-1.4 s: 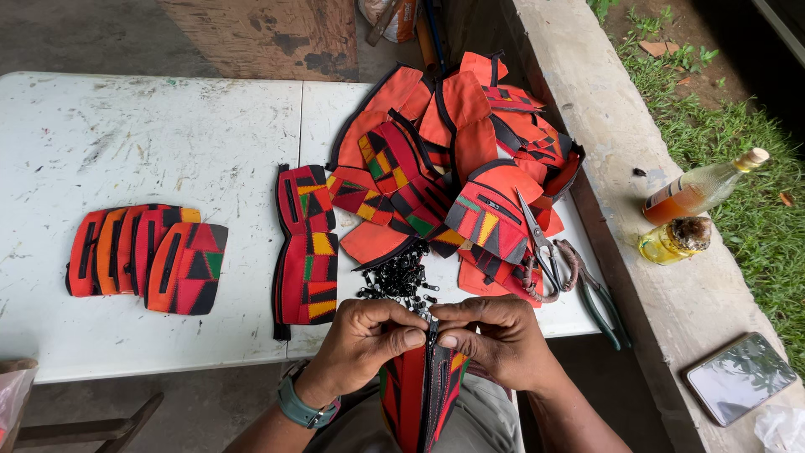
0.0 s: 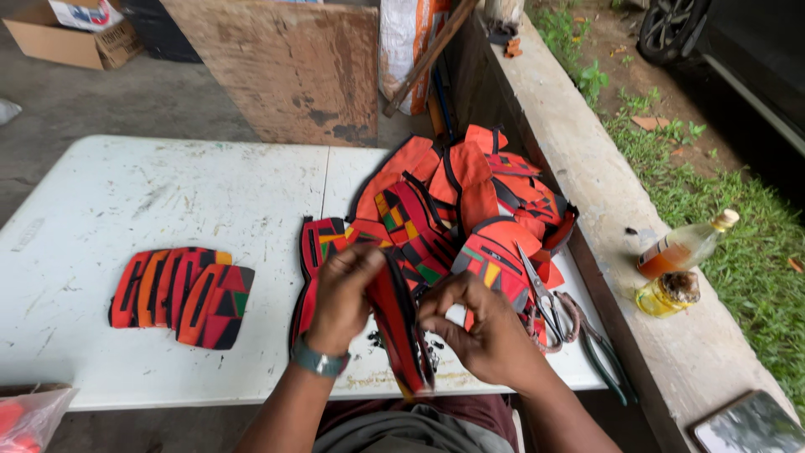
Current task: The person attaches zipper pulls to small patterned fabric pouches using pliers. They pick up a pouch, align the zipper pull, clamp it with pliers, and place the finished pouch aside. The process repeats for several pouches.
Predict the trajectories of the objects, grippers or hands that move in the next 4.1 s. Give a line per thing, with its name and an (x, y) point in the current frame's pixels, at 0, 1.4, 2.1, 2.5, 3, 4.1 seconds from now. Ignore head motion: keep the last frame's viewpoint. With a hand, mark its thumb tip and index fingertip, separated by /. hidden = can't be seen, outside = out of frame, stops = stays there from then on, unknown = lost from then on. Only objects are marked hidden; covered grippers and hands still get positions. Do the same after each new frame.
patterned pouch with dark zipper band: (400, 321) (433, 333) (511, 304) (513, 300) (507, 299) (476, 323)
left hand: (376, 255)/(381, 254) (441, 338)/(433, 292) (483, 305)/(483, 283) (464, 283)/(468, 285) (473, 278)/(470, 283) (451, 289)/(457, 270)
right hand: (426, 323)/(444, 309) (457, 282)/(455, 308) (495, 302)/(501, 295) (478, 304)/(487, 297) (473, 298)/(478, 298) (465, 290)/(470, 283)

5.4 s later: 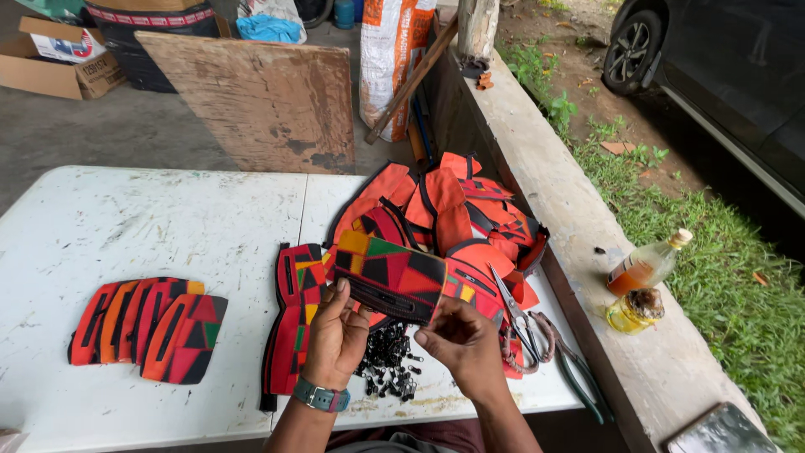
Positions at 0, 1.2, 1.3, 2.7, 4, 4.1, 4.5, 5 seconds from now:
patterned pouch with dark zipper band: (390, 277) (427, 278) (425, 277) (407, 392) (409, 382) (414, 385) (410, 383) (405, 387)
green-handled pliers: (576, 371) (576, 371) (576, 371) (622, 354) (485, 355) (485, 355) (476, 364) (471, 364)
left hand: (339, 278)/(343, 275) (397, 280)/(392, 275) (392, 279)/(389, 274) (385, 372)/(382, 368) (406, 380)/(418, 358) (405, 380)/(422, 356) (402, 387)/(404, 358) (395, 382)/(405, 367)
right hand: (422, 335)/(433, 309) (433, 311)/(424, 312) (430, 311)/(421, 317) (599, 388)/(609, 382) (548, 376)/(521, 335) (547, 377)/(520, 336) (543, 387)/(515, 351) (536, 385)/(510, 349)

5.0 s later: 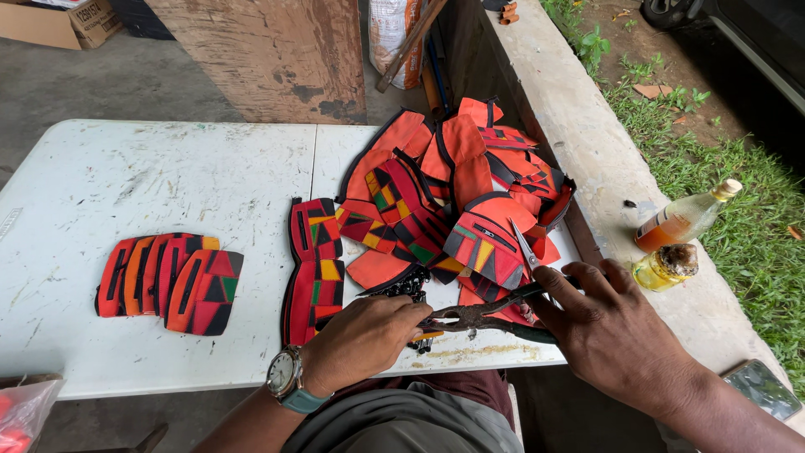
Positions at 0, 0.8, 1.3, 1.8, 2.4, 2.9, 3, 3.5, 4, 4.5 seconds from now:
patterned pouch with dark zipper band: (424, 335) hidden hidden (382, 395) (284, 309) (309, 383) (306, 382) (177, 266) (224, 268) (264, 282)
green-handled pliers: (493, 313) (463, 405) (447, 399) (453, 366) (464, 307) (432, 327) (432, 335) (357, 351) (372, 350) (383, 366)
left hand: (413, 330)/(423, 316) (396, 395)/(391, 396) (399, 404)/(392, 399) (369, 344)/(374, 336) (368, 264)/(365, 231) (374, 301)/(378, 285) (380, 300)/(383, 283) (339, 259)/(334, 232) (360, 272)/(347, 251) (370, 290)/(361, 274)
right hand: (560, 335)/(534, 299) (502, 409)/(484, 376) (458, 414)/(452, 386) (449, 400)/(449, 376) (449, 322)/(455, 299) (418, 325)/(438, 294) (419, 322)/(436, 300) (401, 362)/(394, 344) (402, 372)/(406, 360) (409, 395)/(412, 376)

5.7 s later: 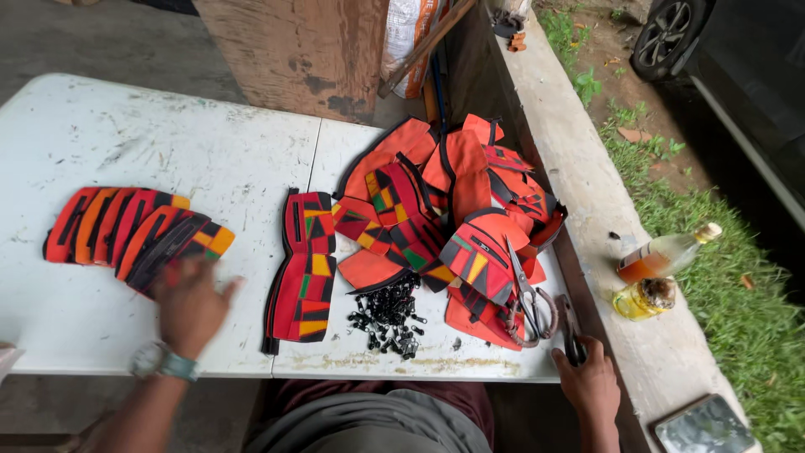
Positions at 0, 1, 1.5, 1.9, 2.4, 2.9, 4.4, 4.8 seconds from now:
red patterned zipper pouch: (303, 266) (297, 263) (253, 202) (383, 180) (433, 268) (421, 233) (426, 259) (435, 277)
green-handled pliers: (569, 327) (561, 313) (575, 326) stops
scissors with wrapped handles: (526, 296) (526, 296) (526, 285) (549, 330) (489, 261) (485, 254) (468, 273) (472, 292)
left hand: (242, 282)/(214, 261) (298, 226)/(280, 225) (215, 163)/(217, 169) (355, 191)/(357, 167) (406, 270)/(410, 270) (402, 237)/(402, 241) (404, 290)/(404, 280) (417, 258)/(412, 254)
right hand: (554, 353)/(583, 338) (552, 345)/(574, 324) (519, 315)/(544, 299) (537, 332)/(526, 327) (464, 282)/(462, 265) (447, 271)/(456, 266) (424, 296)/(438, 298) (425, 308)/(437, 296)

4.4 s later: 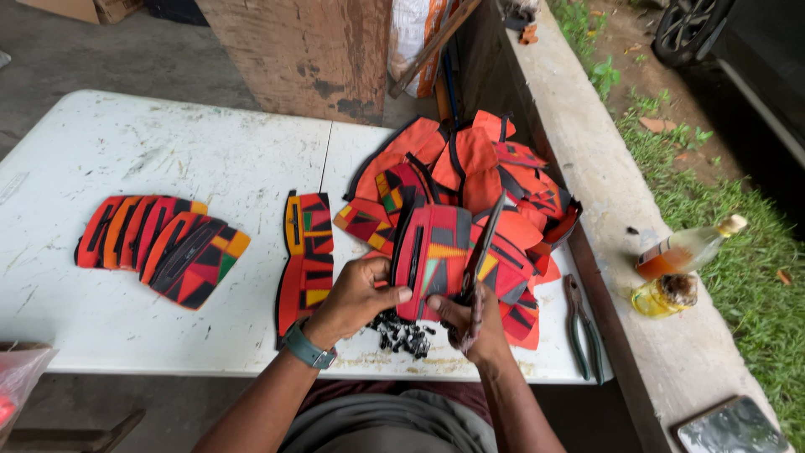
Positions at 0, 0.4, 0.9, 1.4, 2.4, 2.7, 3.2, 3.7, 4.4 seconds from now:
red patterned zipper pouch: (431, 263) (441, 279) (434, 258) (428, 266) (422, 319) (423, 325) (398, 328) (303, 286) (281, 291)
scissors with wrapped handles: (474, 277) (478, 297) (482, 272) (469, 287) (509, 333) (511, 334) (504, 290) (501, 309) (501, 309)
small black zipper pull: hidden hidden hidden hidden hidden hidden hidden (431, 317) (425, 288)
left hand: (410, 294)/(411, 284) (422, 261)/(417, 258) (421, 286)/(407, 239) (411, 254)/(413, 245) (456, 290)/(476, 269) (458, 295)/(478, 279) (418, 285)/(409, 270) (322, 274)/(325, 248) (298, 254)/(295, 237)
right hand: (431, 300)/(445, 302) (432, 312)/(444, 300) (447, 288)/(456, 290) (426, 310)/(441, 302) (477, 344)/(483, 346) (477, 341)/(479, 343) (494, 315)/(515, 314) (440, 324)/(442, 316) (437, 293)/(442, 285)

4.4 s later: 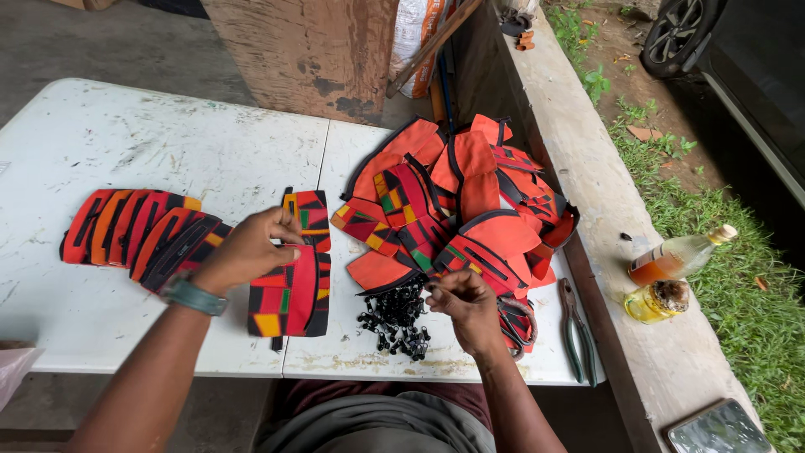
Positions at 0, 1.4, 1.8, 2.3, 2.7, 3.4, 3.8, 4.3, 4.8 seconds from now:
red patterned zipper pouch: (283, 289) (333, 316) (343, 282) (326, 275) (349, 386) (381, 396) (420, 410) (431, 417) (417, 416)
small black zipper pull: (428, 288) (380, 270) (372, 240) (218, 143) (348, 265) (388, 312) (426, 345) (434, 363) (435, 358)
left hand: (301, 252)/(298, 235) (373, 277)/(366, 271) (365, 248)/(362, 247) (210, 158)/(211, 150) (334, 272)/(343, 271) (389, 321)/(393, 315) (411, 346)/(418, 343) (422, 364)/(427, 366) (425, 369)/(424, 367)
right hand: (439, 293)/(445, 285) (393, 275)/(396, 228) (383, 246)/(395, 205) (433, 300)/(430, 297) (459, 395)/(449, 381) (462, 368)/(460, 358) (444, 363)/(436, 334) (442, 384)/(428, 342) (448, 379)/(437, 348)

